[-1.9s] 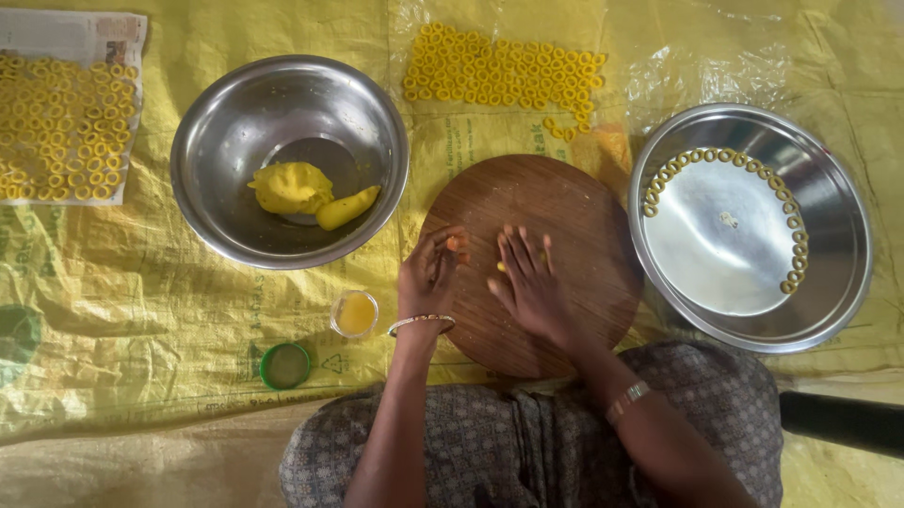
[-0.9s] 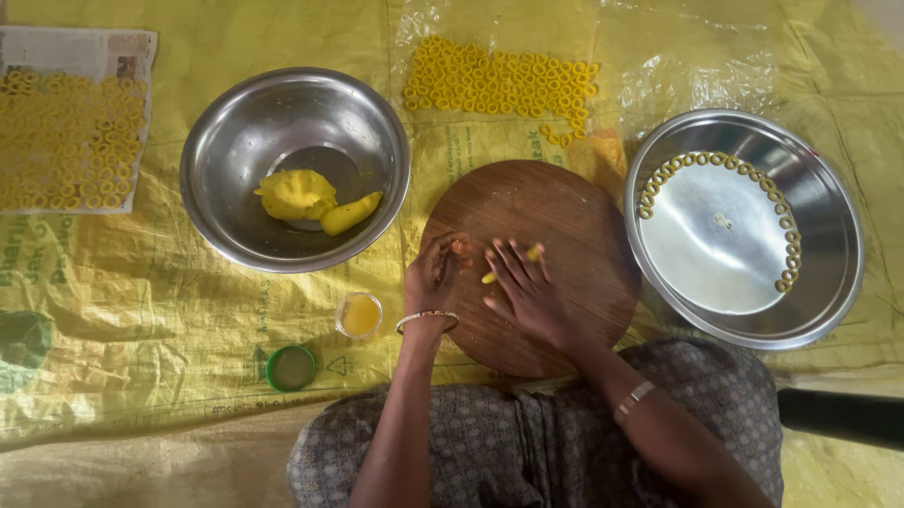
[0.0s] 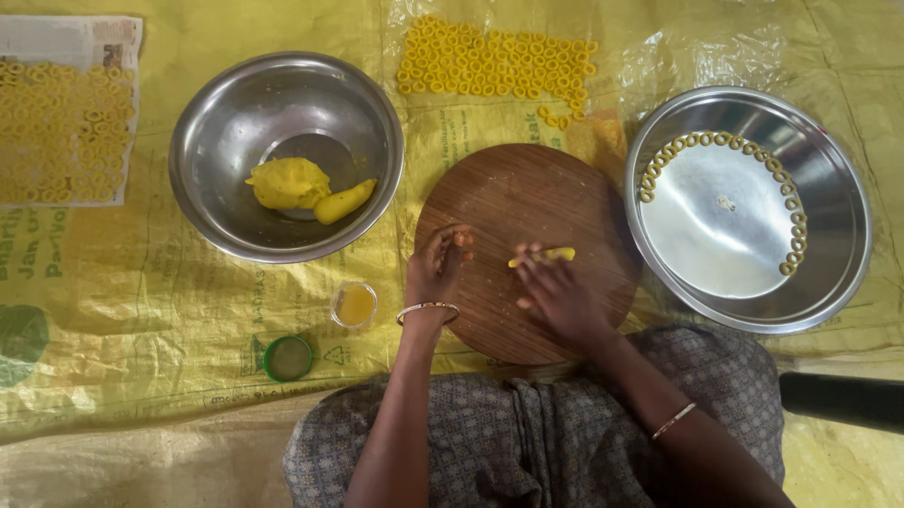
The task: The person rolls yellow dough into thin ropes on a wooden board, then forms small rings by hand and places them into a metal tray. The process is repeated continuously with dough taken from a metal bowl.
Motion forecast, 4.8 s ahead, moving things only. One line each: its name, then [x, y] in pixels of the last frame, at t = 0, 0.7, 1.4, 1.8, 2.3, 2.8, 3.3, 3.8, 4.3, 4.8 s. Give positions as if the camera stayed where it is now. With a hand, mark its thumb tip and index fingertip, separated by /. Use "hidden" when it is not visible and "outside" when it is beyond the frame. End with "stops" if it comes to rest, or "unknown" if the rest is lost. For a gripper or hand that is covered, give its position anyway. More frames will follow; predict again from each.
right hand: [520, 301]/[522, 258] [490, 304]/[498, 257] [492, 295]/[496, 251] [488, 279]/[495, 235] [493, 310]/[503, 261] [492, 302]/[500, 252] [491, 277]/[501, 232] [489, 298]/[503, 248] [499, 322]/[509, 270] [500, 303]/[509, 254]

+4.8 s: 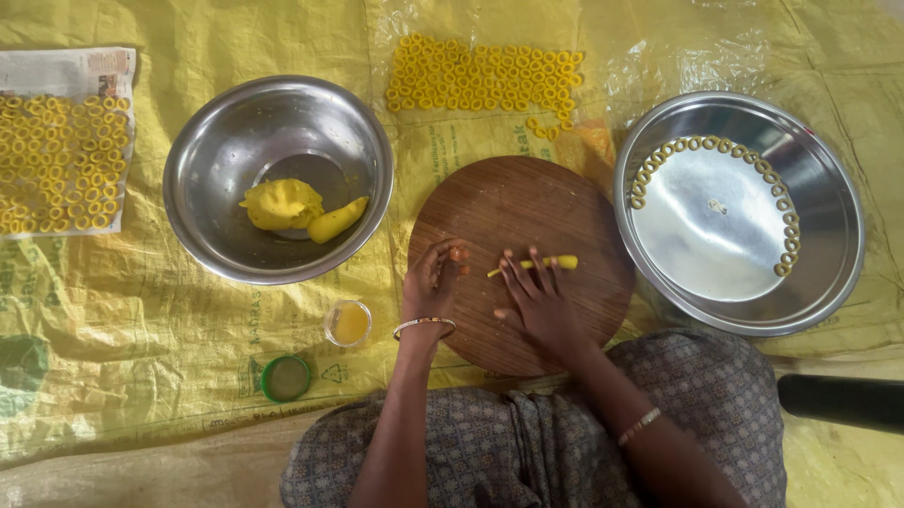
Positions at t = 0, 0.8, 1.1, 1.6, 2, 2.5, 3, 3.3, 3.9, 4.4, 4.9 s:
yellow dough rope: [535, 264] [534, 269] [531, 259] [530, 246] [535, 252] [537, 259] [540, 260] [542, 242] [545, 242] [543, 244] [548, 252]
right hand: [496, 313]/[503, 264] [503, 320]/[512, 272] [516, 273]/[514, 236] [495, 275]/[503, 232] [493, 294]/[512, 247] [503, 306]/[519, 259] [511, 307]/[525, 265] [509, 266]/[524, 226] [517, 266]/[531, 225] [520, 265]/[532, 226] [522, 292]/[534, 248]

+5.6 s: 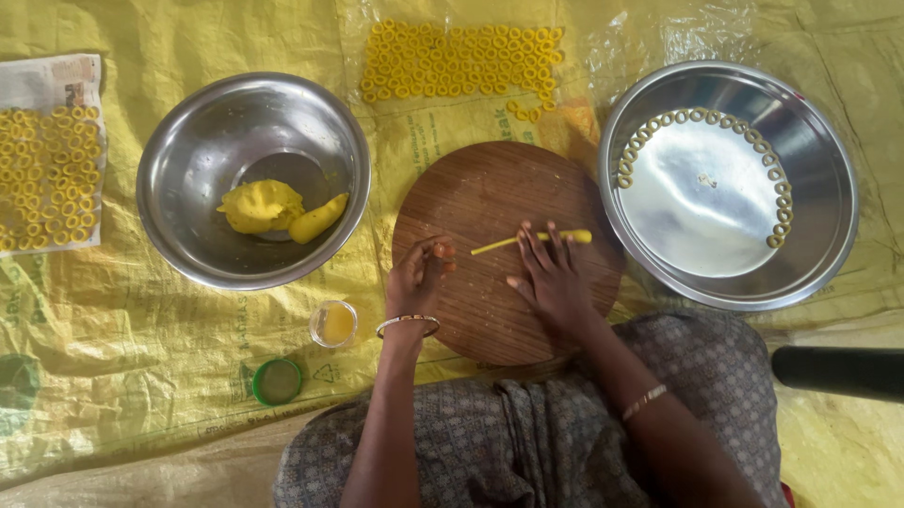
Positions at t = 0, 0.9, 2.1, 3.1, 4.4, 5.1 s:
left hand: [440, 249]/[446, 239] [438, 249]/[444, 242] [438, 251]/[444, 242] [439, 249]/[445, 241] [438, 252]/[444, 245] [484, 251]/[480, 240]
right hand: [508, 280]/[523, 234] [517, 275]/[527, 227] [522, 288]/[537, 239] [524, 273]/[541, 230] [527, 245]/[550, 200] [556, 259]/[552, 242]

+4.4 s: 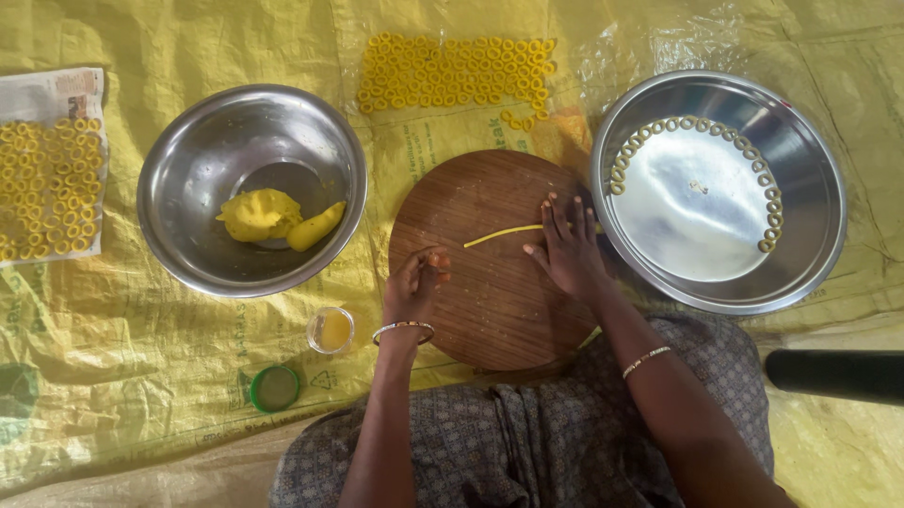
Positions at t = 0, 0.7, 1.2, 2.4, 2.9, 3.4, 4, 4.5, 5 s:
yellow dough rope: [534, 227] [549, 242] [549, 241] [567, 249] [569, 244] [571, 242] [566, 239] [554, 239] [552, 242]
small yellow dough ring: hidden hidden hidden [510, 257] [509, 255] [505, 251] [461, 257] [448, 254] [450, 257]
left hand: [435, 257]/[441, 250] [483, 255]/[478, 245] [502, 247]/[500, 250] [509, 251]/[508, 243] [509, 252]/[505, 246] [503, 256]/[498, 248] [457, 250]/[455, 241] [443, 266]/[446, 247] [445, 251]/[440, 246]
right hand: [525, 249]/[547, 204] [554, 262]/[549, 245] [513, 272]/[514, 258] [519, 262]/[517, 253] [530, 255]/[525, 241] [522, 266]/[515, 246] [515, 272]/[513, 255] [560, 249]/[556, 242] [567, 250]/[560, 246]

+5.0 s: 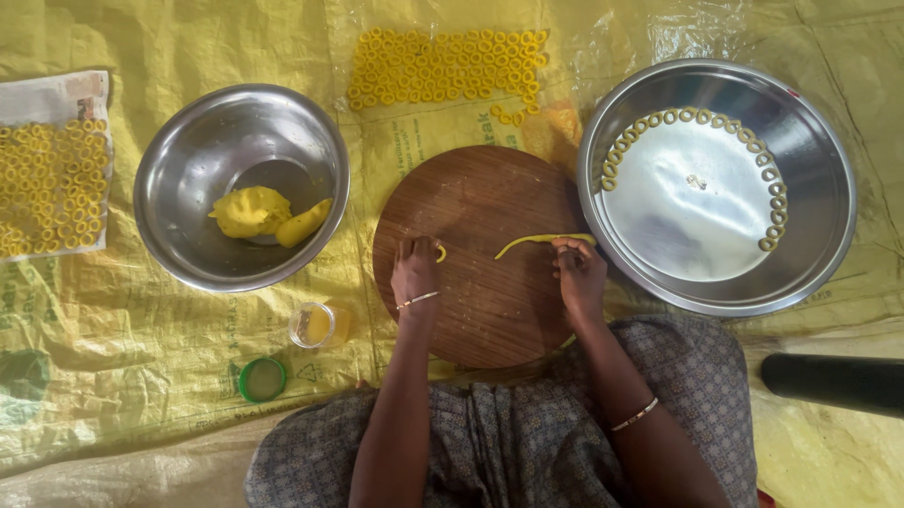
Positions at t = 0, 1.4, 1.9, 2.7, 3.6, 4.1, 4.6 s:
yellow dough rope: [545, 238] [552, 240] [550, 238] [570, 240] [567, 239] [569, 238] [555, 240]
left hand: [435, 246]/[431, 241] [528, 239]/[521, 240] [529, 234]/[517, 243] [527, 237]/[524, 235] [530, 241]/[527, 238] stops
right hand: [560, 247]/[554, 243] [521, 270]/[532, 248] [525, 266]/[527, 252] [538, 255]/[544, 237] [547, 258]/[538, 246] [547, 256]/[538, 244] [554, 249]/[550, 232]

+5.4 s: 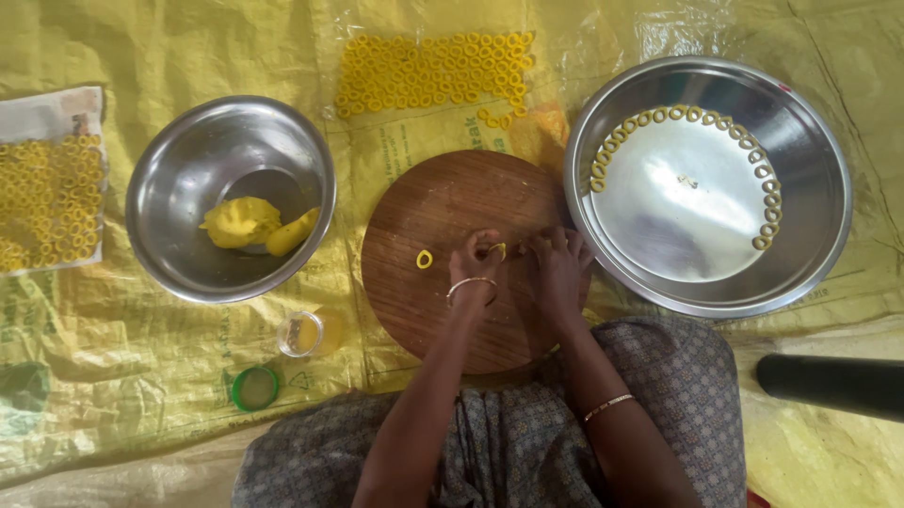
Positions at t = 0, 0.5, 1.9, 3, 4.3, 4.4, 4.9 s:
small yellow dough ring: [499, 250] [467, 274] [465, 266] [481, 268] [612, 208] stops
left hand: [500, 245]/[497, 234] [467, 271]/[470, 260] [464, 267]/[463, 254] [467, 263]/[473, 254] [486, 267]/[482, 255] stops
right hand: [529, 255]/[528, 242] [503, 282]/[502, 264] [486, 272]/[482, 260] [497, 265]/[488, 258] [623, 202]/[623, 200] [622, 199]/[624, 198] [629, 202]/[631, 199]

